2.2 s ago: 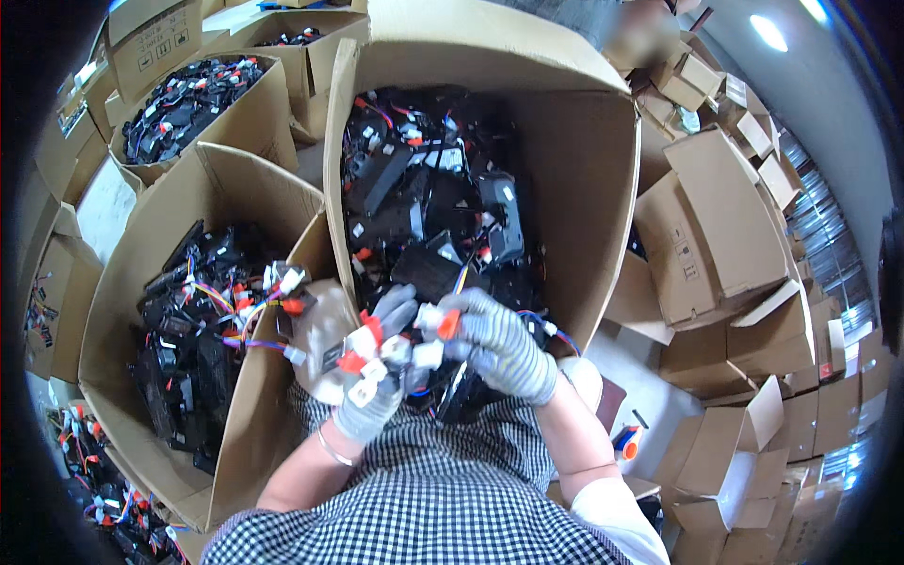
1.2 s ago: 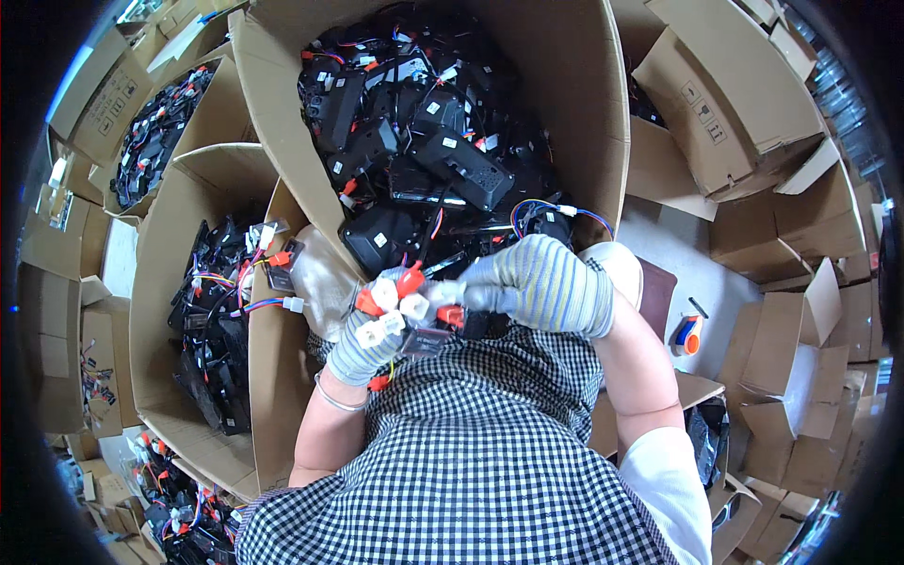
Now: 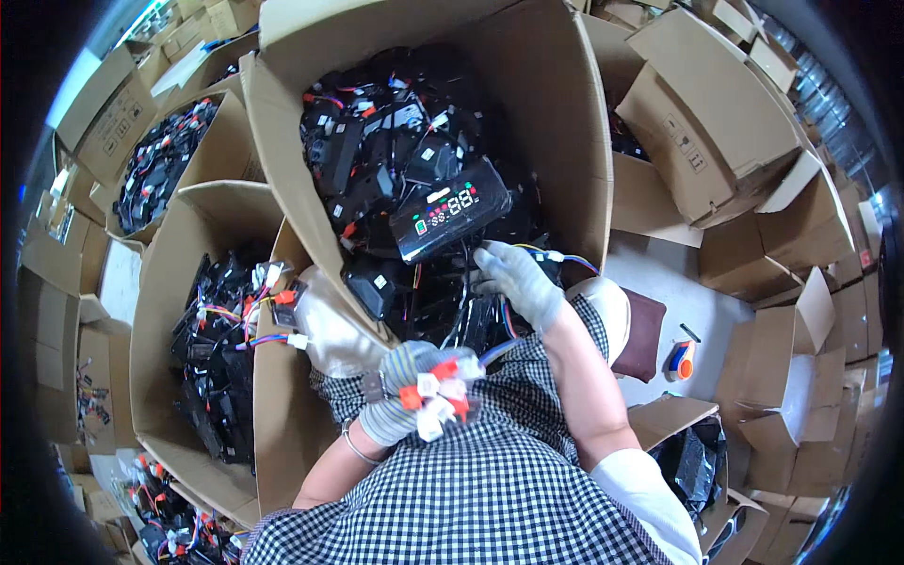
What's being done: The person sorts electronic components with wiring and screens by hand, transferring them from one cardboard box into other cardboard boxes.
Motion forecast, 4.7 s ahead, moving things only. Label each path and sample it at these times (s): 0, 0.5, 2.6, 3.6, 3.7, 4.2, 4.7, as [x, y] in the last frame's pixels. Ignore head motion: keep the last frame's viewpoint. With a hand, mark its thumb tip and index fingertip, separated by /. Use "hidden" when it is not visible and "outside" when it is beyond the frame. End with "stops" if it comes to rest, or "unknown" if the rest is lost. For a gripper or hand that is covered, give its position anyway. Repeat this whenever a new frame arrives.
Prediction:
bunch of black display units with red and white plugs: [438, 370] [402, 366] [423, 338] [422, 360] [420, 358] [405, 337] [436, 373]
multicolored test cable with white connector: [508, 332] [458, 284] [530, 256] [536, 278] [536, 279] [536, 291] [517, 339]
left hand: [458, 393]/[462, 363] [380, 391]/[417, 369] [429, 353]/[449, 309] [435, 383]/[443, 352] [429, 377]/[440, 348] [418, 341]/[422, 330] [445, 399]/[471, 368]
right hand: [484, 249]/[474, 251] [458, 232]/[449, 225] [499, 315]/[503, 271] [492, 359]/[449, 330] [487, 361]/[447, 330] [452, 335]/[432, 303] [464, 205]/[471, 198]

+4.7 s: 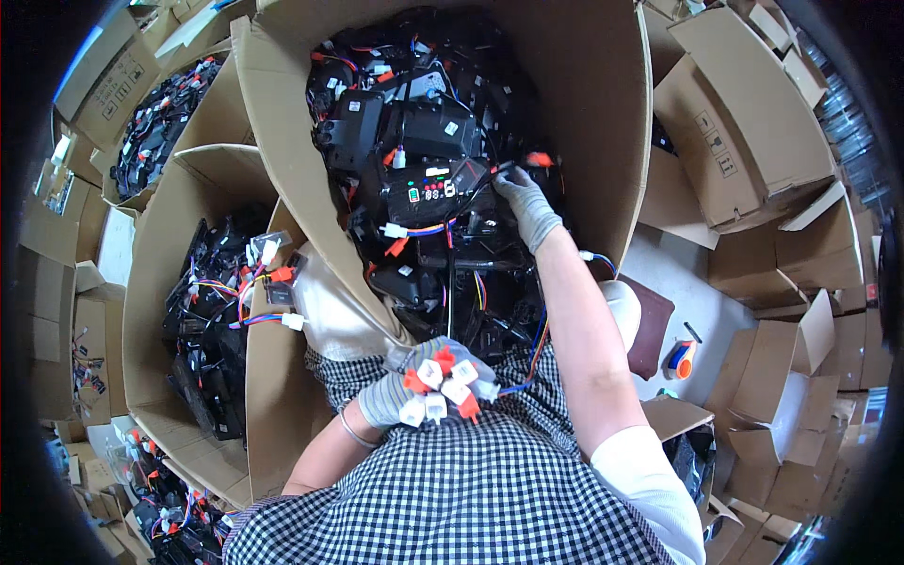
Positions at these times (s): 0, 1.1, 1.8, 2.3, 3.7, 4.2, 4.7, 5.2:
bunch of black display units with red and white plugs: [444, 362] [307, 448] [125, 457] [199, 306] [231, 293] stops
multicolored test cable with white connector: [540, 346] [549, 367] [549, 367] [522, 328] [537, 299] [539, 301] [531, 305] [520, 320]
left hand: [456, 402]/[484, 367] [104, 433]/[133, 405] unknown
right hand: [488, 181]/[496, 173] [534, 179]/[525, 157] [388, 289]/[384, 256] [450, 368]/[446, 343] [444, 357]/[441, 351] [444, 359]/[443, 353] [445, 357]/[443, 350] [458, 362]/[444, 340]

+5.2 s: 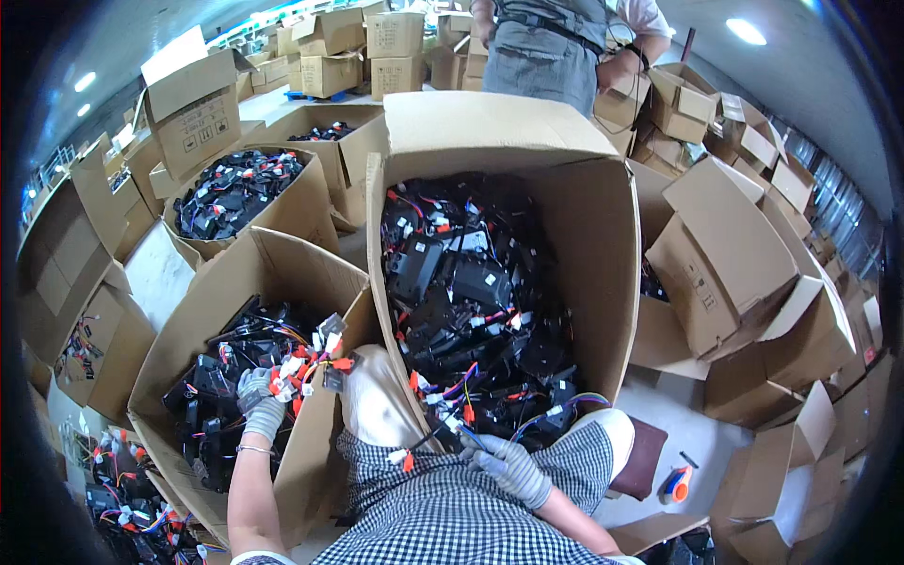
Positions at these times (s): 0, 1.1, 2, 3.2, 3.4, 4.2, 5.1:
multicolored test cable with white connector: [530, 421] [541, 415] [522, 436] [535, 426] [532, 424] [531, 419] [598, 399]
black display unit with wired plugs: [473, 388] [473, 388] [468, 364] [468, 375] [463, 374] [457, 391] [464, 388]
left hand: [288, 383]/[276, 375] [301, 432]/[308, 386] [416, 469]/[421, 448] [443, 460]/[463, 435] [444, 473]/[453, 447] [442, 479]/[437, 465] [429, 441]/[430, 431]
right hand: [477, 455]/[465, 441] [502, 420]/[501, 421] [494, 402]/[486, 396] [487, 454]/[481, 475] [477, 464]/[471, 471] [462, 472]/[462, 481] [512, 402]/[508, 401]

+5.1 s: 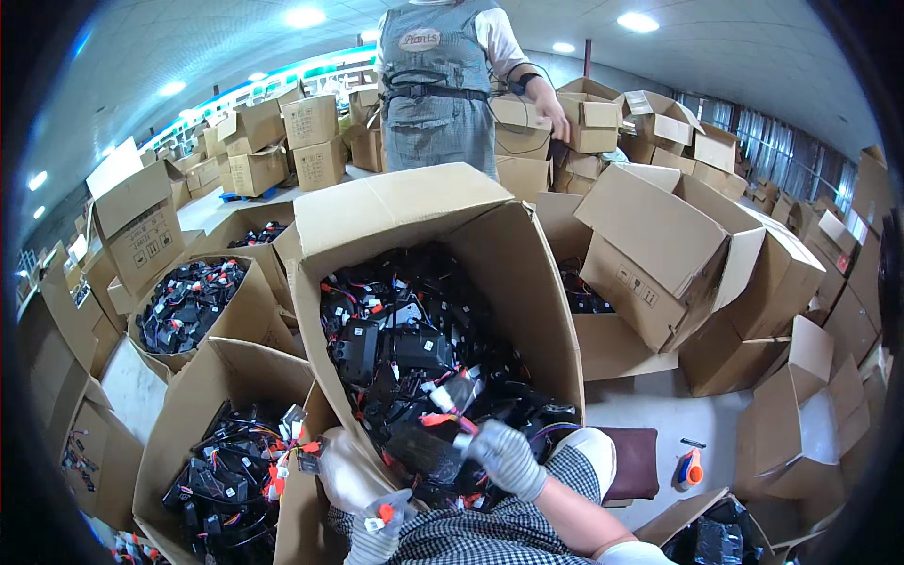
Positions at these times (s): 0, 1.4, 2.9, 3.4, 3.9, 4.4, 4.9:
multicolored test cable with white connector: [544, 431] [515, 462] [530, 445] [542, 444] [554, 449] [496, 459] [491, 470]
black display unit with wired plugs: [424, 452] [424, 462] [228, 456] [233, 450] stops
black display unit with wired plugs: [497, 410] [486, 449] [198, 471] stops
black display unit with wired plugs: hidden hidden hidden [446, 446] [444, 454] [423, 436] [432, 439]
left hand: [402, 505]/[405, 497] [435, 548]/[433, 540] [262, 442]/[262, 435] [403, 498]/[400, 481] [332, 461]/[359, 444] [394, 486]/[405, 479] [433, 535]/[430, 523]
right hand: [469, 454]/[465, 454] [448, 538]/[454, 540] [429, 479]/[427, 481] [460, 481]/[456, 488] [488, 483]/[482, 479] [444, 474]/[443, 492] [446, 528]/[450, 532]

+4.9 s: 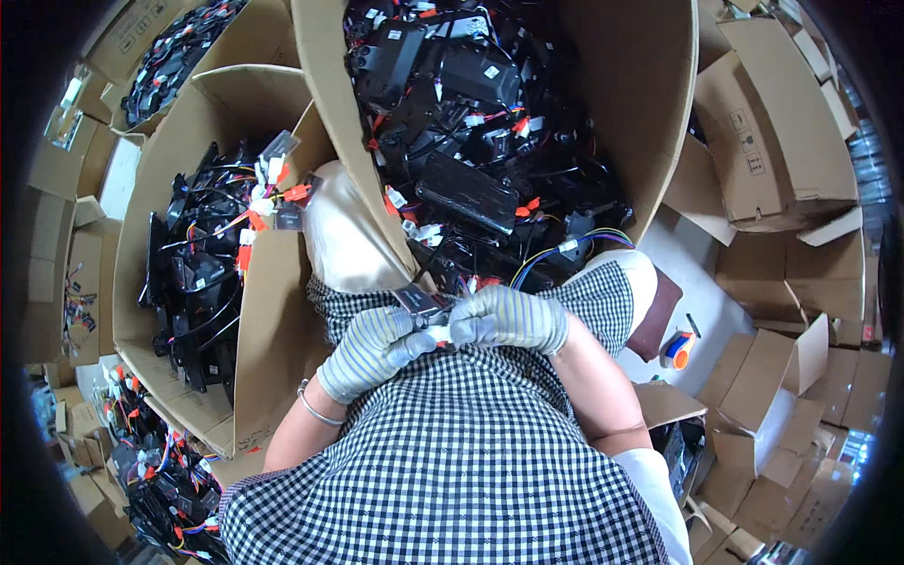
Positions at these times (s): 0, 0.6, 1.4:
multicolored test cable with white connector: [534, 263] [541, 257] [525, 207]
left hand: [434, 340]/[434, 317] [429, 339]/[421, 332] [399, 311]/[408, 291]
right hand: [452, 331]/[455, 335] [437, 330]/[443, 340] [532, 122]/[527, 122]

